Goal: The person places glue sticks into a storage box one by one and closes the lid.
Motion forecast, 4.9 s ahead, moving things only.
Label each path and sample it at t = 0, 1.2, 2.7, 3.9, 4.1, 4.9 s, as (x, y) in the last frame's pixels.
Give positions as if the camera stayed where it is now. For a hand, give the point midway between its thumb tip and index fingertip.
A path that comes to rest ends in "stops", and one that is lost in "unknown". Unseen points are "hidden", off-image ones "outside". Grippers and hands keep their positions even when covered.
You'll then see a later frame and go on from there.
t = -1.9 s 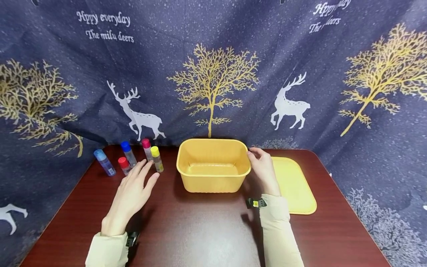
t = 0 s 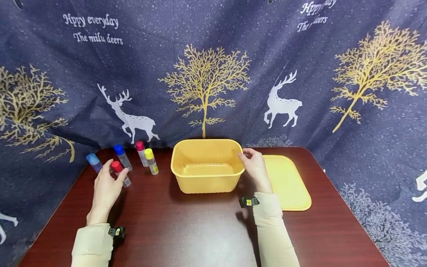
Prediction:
red-capped glue stick: (121, 174) (124, 174) (166, 154) (208, 152) (214, 154) (227, 158)
left hand: (116, 164) (119, 164) (171, 143) (212, 143) (218, 146) (228, 152)

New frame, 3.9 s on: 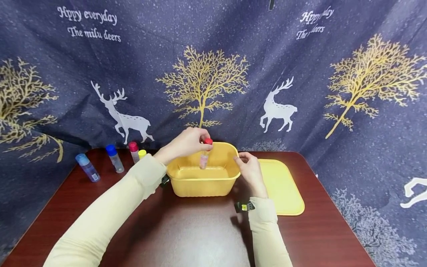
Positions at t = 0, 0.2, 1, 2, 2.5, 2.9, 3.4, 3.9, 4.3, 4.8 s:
red-capped glue stick: (206, 154) (211, 156) (224, 161) (226, 163) stops
left hand: (210, 146) (216, 149) (225, 155) (226, 156) (224, 157) (225, 157) (228, 160) (227, 152) (216, 145) (188, 139)

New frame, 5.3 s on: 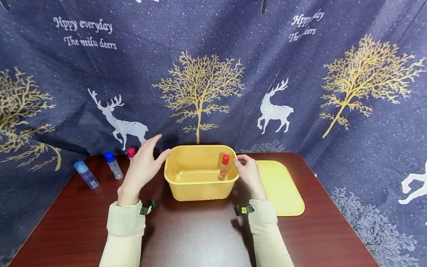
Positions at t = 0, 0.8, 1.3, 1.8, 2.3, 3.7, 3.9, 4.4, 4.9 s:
yellow-capped glue stick: (143, 167) (143, 167) (143, 167) (143, 168) (143, 168) (145, 164) (147, 162) (149, 160) (151, 157)
left hand: (164, 142) (143, 153) (140, 157) (139, 158) (140, 160) (143, 155) (144, 154) (146, 150) (147, 149)

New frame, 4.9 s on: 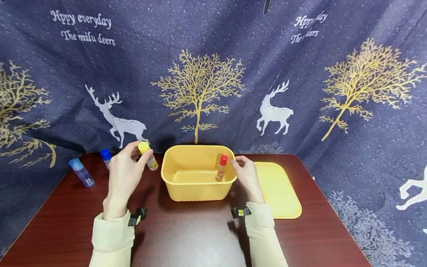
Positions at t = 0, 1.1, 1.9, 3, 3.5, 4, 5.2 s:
yellow-capped glue stick: (148, 156) (165, 151) (191, 156) (211, 165) (214, 167) stops
left hand: (145, 148) (164, 142) (196, 148) (212, 159) stops

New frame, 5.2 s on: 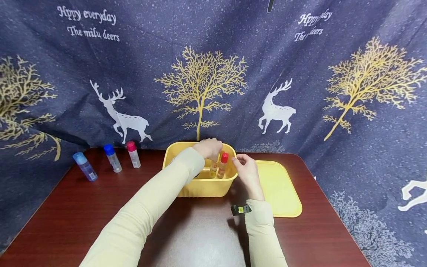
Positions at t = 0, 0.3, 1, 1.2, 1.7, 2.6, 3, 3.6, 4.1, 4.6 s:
left hand: (215, 158) (215, 158) (223, 156) (221, 152) (203, 145) (154, 144) (149, 145) (138, 144) (133, 144) (131, 145)

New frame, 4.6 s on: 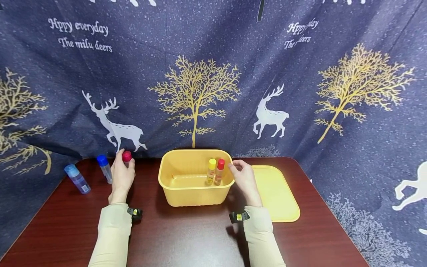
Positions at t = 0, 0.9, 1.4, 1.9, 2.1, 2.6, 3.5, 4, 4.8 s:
magenta-capped glue stick: (127, 160) (137, 160) (141, 157) (148, 155) (151, 155) (158, 157) (185, 158) (193, 161) (200, 165)
left hand: (126, 154) (134, 150) (138, 147) (146, 145) (149, 146) (158, 147) (191, 148) (198, 154) (201, 161)

